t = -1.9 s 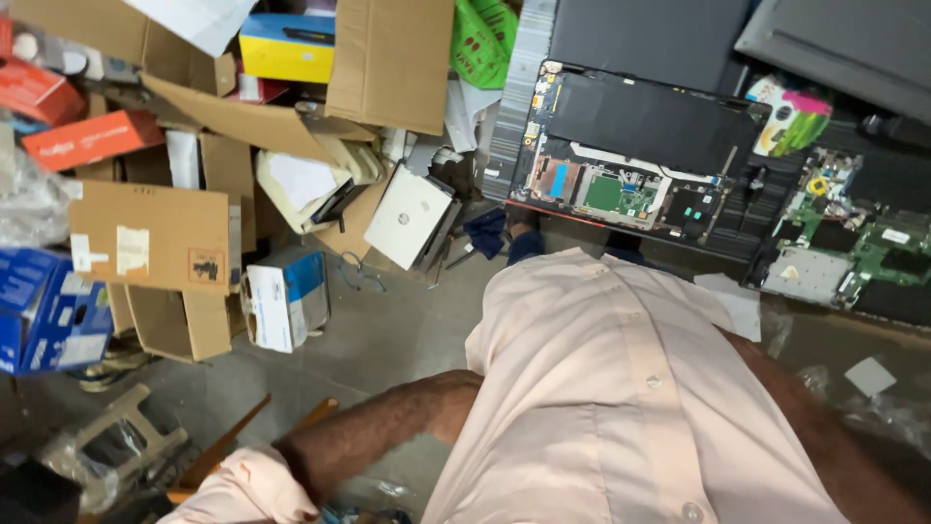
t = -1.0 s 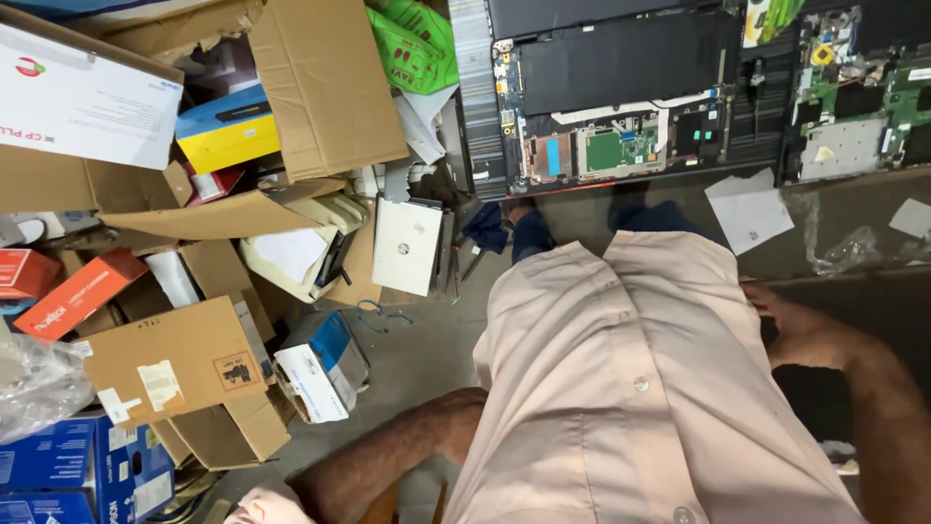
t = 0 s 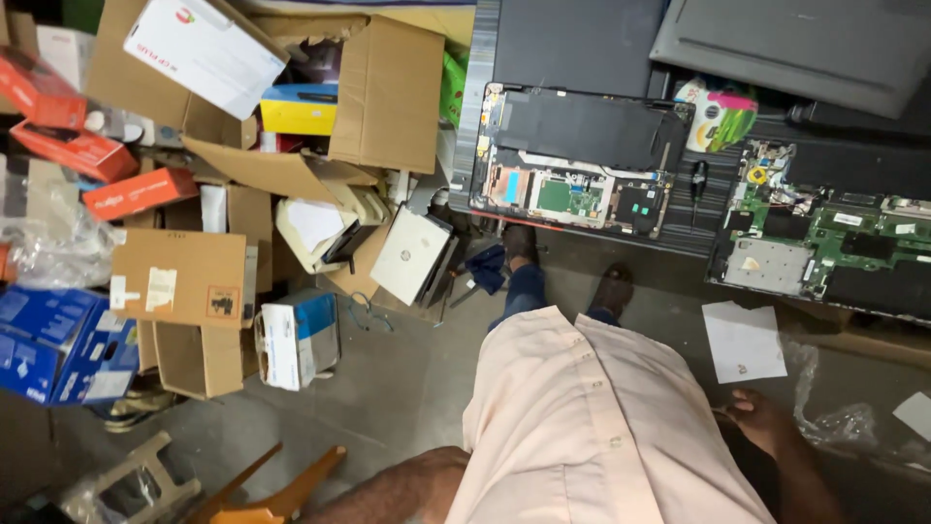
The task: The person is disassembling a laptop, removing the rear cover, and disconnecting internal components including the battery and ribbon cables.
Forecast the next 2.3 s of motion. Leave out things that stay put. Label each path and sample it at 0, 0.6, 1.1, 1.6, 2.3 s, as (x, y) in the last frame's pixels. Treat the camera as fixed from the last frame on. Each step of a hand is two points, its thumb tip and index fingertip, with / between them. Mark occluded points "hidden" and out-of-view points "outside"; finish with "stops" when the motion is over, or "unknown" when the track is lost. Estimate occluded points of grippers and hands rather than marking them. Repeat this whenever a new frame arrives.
right hand: (723, 408)/(735, 391) (744, 403)/(752, 384) (727, 379)/(736, 357) (697, 356)/(699, 331) (612, 207)/(610, 191)

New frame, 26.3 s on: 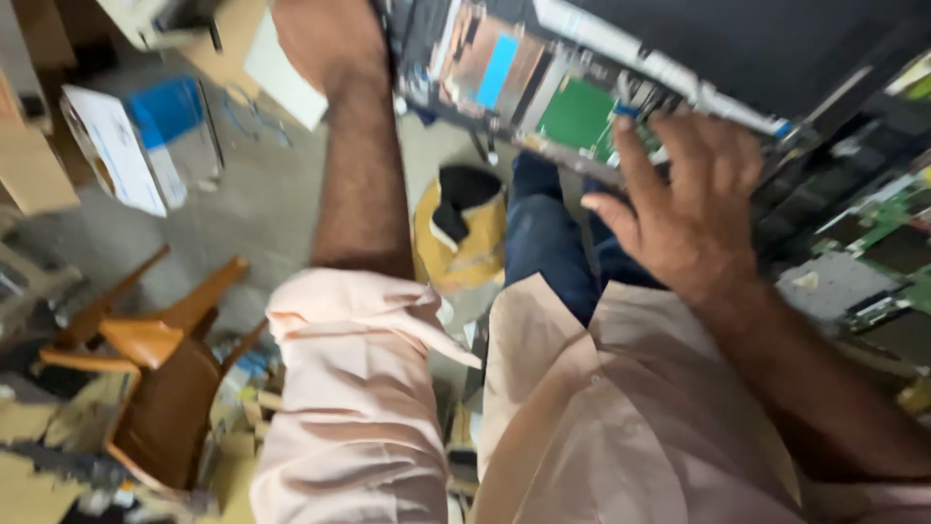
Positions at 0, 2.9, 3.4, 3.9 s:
open black laptop with exposed internals: (647, 36) (562, 132) stops
right hand: (586, 207)/(623, 131) (576, 183)/(596, 161) (590, 164)/(610, 156) (577, 173)/(579, 144)

